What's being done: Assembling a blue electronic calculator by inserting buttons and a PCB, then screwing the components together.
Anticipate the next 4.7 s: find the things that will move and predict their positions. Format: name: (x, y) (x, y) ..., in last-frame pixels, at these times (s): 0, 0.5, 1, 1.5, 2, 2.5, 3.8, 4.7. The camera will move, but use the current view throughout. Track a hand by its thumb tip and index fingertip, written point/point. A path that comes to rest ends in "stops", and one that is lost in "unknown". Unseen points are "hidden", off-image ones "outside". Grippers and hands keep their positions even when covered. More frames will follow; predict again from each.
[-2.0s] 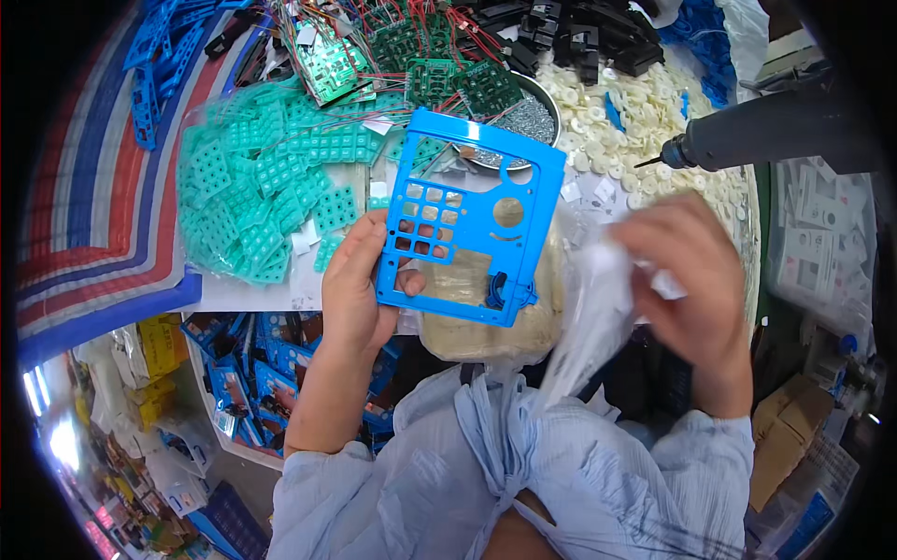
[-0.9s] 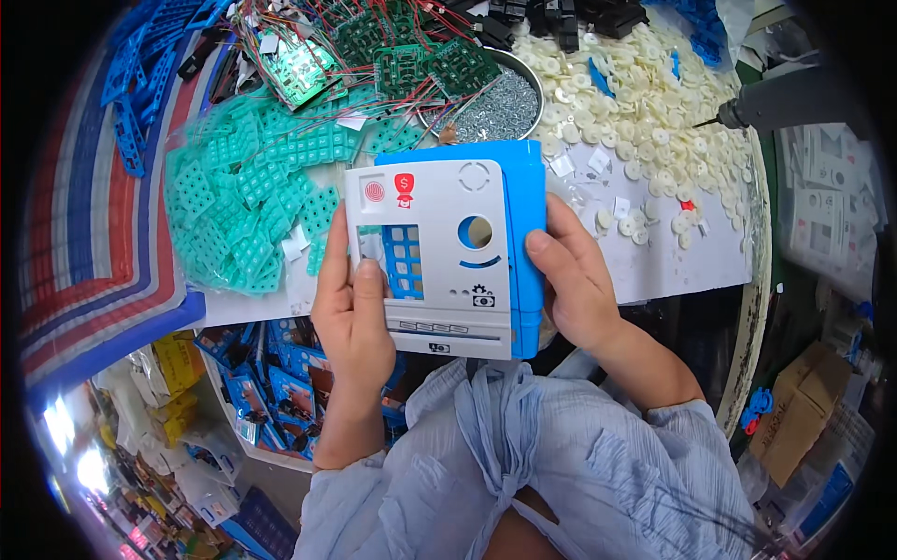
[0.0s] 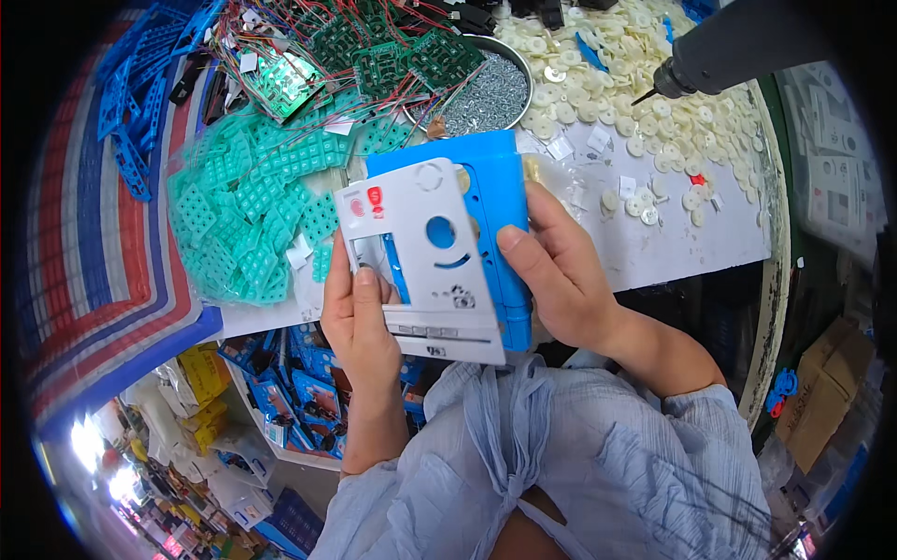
blue plastic housing: (453, 238) (446, 240) (428, 233) (416, 214) (415, 213) (392, 219) (433, 259) (471, 210)
white printed faceplate: (419, 260) (421, 264) (416, 254) (394, 246) (380, 257) (364, 270) (432, 293) (463, 207)
left hand: (362, 271)/(343, 226) (363, 272)/(336, 226) (358, 268)/(371, 245) (336, 259)/(356, 232) (339, 265)/(357, 235) (318, 279)/(337, 250) (349, 298)/(358, 251) (399, 253)/(350, 173)
right hand: (504, 232)/(477, 199) (481, 264)/(467, 199) (464, 269)/(456, 194) (491, 339)/(456, 249) (491, 344)/(463, 260) (479, 349)/(462, 257) (508, 296)/(493, 261) (562, 261)/(568, 136)

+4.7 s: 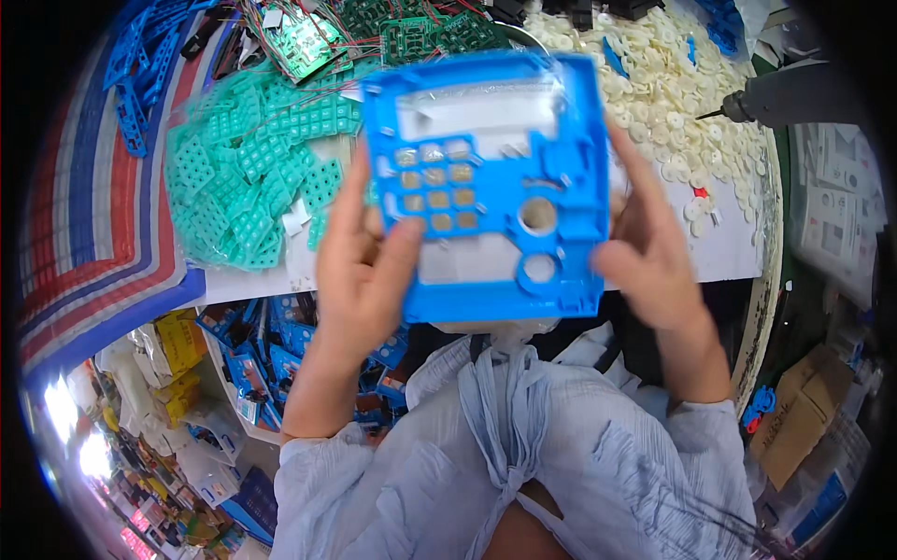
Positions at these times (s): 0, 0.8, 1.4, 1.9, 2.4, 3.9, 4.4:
blue plastic housing: (486, 189) (487, 238) (483, 230) (493, 219) stops
white printed faceplate: (479, 185) (482, 232) (486, 217) (488, 202) stops
small white round button: hidden hidden hidden hidden (520, 308) (524, 228) (528, 226)
left hand: (410, 223)/(368, 136) (437, 253)/(399, 191) (481, 283)/(502, 242) (485, 264)/(508, 229) (512, 299)/(517, 316) (493, 273)/(517, 240) (488, 263)/(510, 241)
right hand: (576, 247)/(593, 130) (526, 268)/(523, 195) (537, 262)/(528, 202) (652, 204)/(650, 190) (544, 323)/(549, 297) (551, 266)/(547, 236) (548, 287)/(534, 228)

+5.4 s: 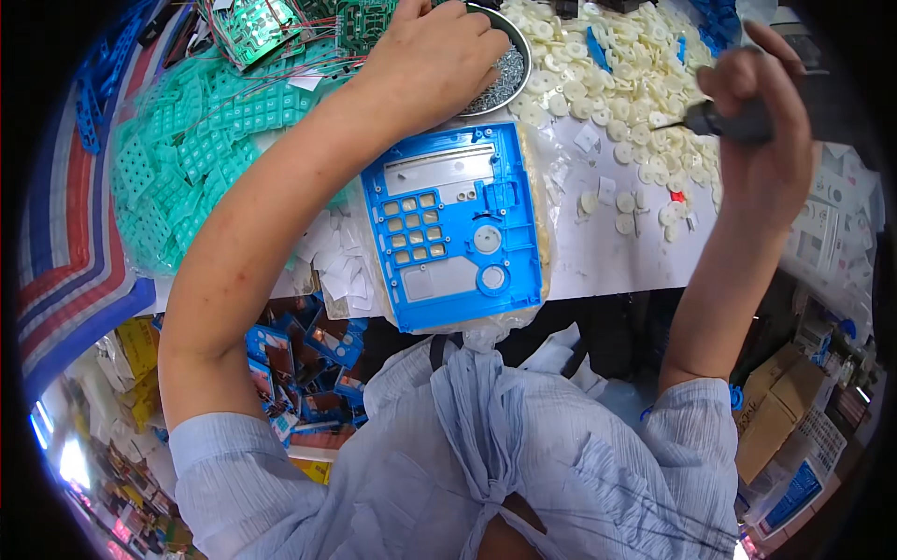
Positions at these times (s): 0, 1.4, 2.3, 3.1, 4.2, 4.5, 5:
dark grey electric screwdriver: (785, 112) (735, 273) (677, 228) (709, 231) (840, 157) stops
left hand: (495, 70)/(480, 61) (479, 319)/(482, 249) (479, 322)/(484, 260) (460, 302)/(481, 265) (258, 145)/(256, 124) (171, 141)/(169, 139) (315, 208)/(314, 172)
right hand: (772, 78)/(740, 27) (732, 336)/(770, 212) (567, 250)/(582, 151) (619, 248)/(598, 82) (769, 175)/(821, 135) (527, 210)/(508, 164) (358, 203)/(351, 163)

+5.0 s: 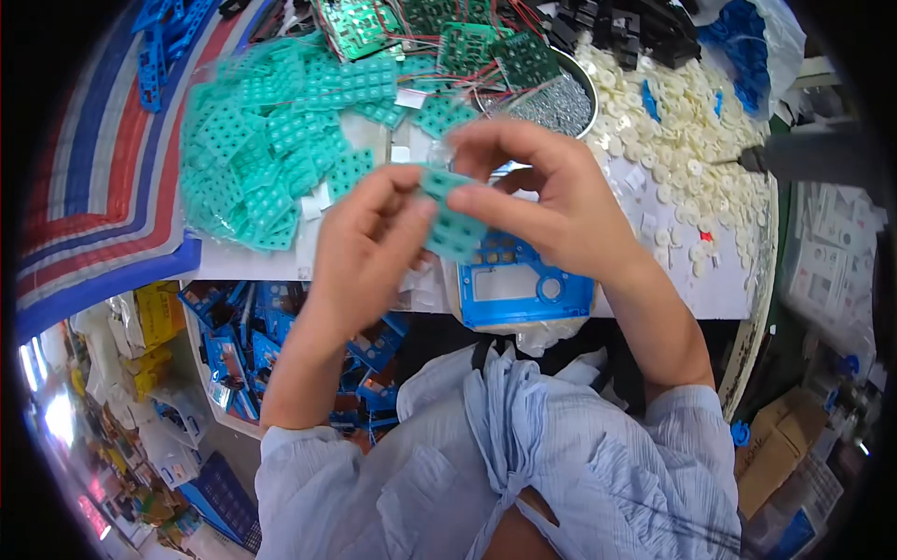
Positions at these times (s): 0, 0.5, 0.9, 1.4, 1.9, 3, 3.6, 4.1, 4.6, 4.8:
green rubber keypad: (451, 214) (492, 243) (490, 236) stops
left hand: (414, 198)/(414, 168) (436, 269)/(449, 254) (458, 289)/(474, 269) (455, 294)/(466, 273) (457, 343)/(513, 252) (461, 294)/(465, 235) (433, 265)/(439, 215) (443, 255)/(457, 214) (444, 295)/(467, 267) (443, 289)/(460, 260)
right hand: (467, 198)/(460, 164) (487, 230)/(485, 210) (505, 243)/(497, 196) (513, 334)/(501, 241) (627, 292)/(631, 225) (513, 314)/(496, 251) (655, 270)/(660, 233) (723, 250)/(718, 232) (711, 260)/(703, 239) (809, 293)/(806, 258)

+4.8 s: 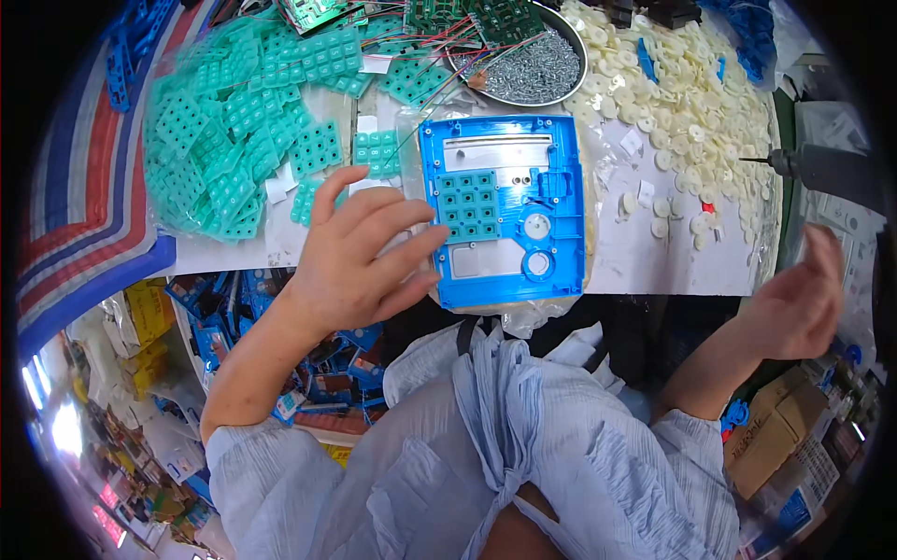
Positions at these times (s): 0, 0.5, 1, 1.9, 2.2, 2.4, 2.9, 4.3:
dark grey electric screwdriver: (838, 172) (838, 172) (838, 172) (834, 167) (834, 155) (834, 140) stops
brown-backed circuit board with wires: hidden (436, 9) (436, 9) (436, 9) (436, 9) (436, 9) outside (381, 129)
left hand: (419, 268)/(435, 237) (437, 273)/(451, 249) (439, 272)/(440, 246) (333, 228)/(321, 215) (353, 221)/(343, 205) (426, 233)/(427, 219) (452, 0)/outside (319, 172)/(298, 132)
right hand: (823, 285)/(821, 245) (619, 281)/(637, 227) (515, 283)/(505, 241) unknown

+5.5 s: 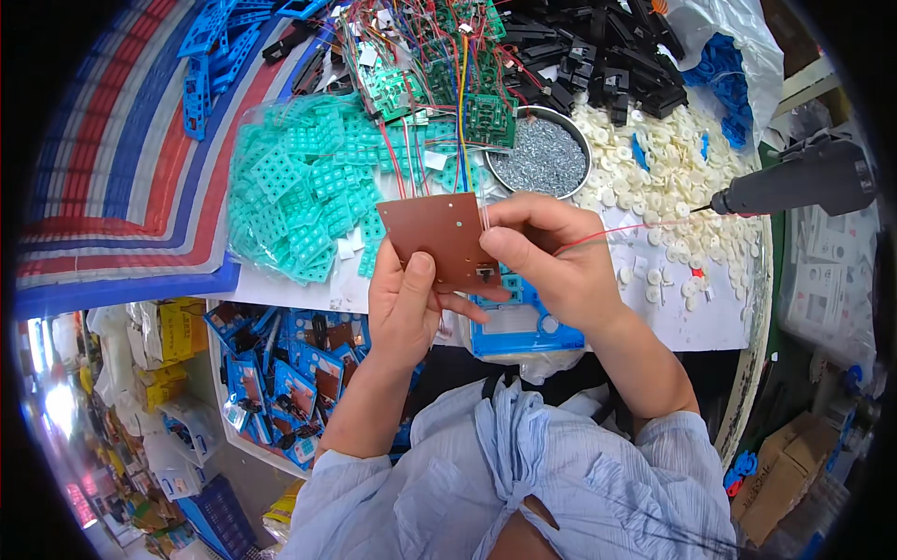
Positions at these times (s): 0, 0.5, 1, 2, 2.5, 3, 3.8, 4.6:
dark grey electric screwdriver: (796, 183) (796, 183) (796, 183) (796, 183) (796, 183) (796, 183) (796, 183) (716, 277)
brown-backed circuit board with wires: (439, 244) (407, 250) (540, 376) (505, 279) (501, 275) stops
left hand: (415, 249)/(433, 208) (391, 266)/(407, 235) (499, 377)/(523, 348) (471, 396)/(473, 316) (490, 357)/(495, 300) (477, 345)/(495, 299) (575, 136)/(555, 131) (530, 309)/(537, 305)
right hand: (491, 235)/(479, 221) (567, 330)/(562, 330) (576, 393)/(570, 330) (520, 264)/(513, 242) (534, 254)/(527, 202) (518, 356)/(514, 289) unknown

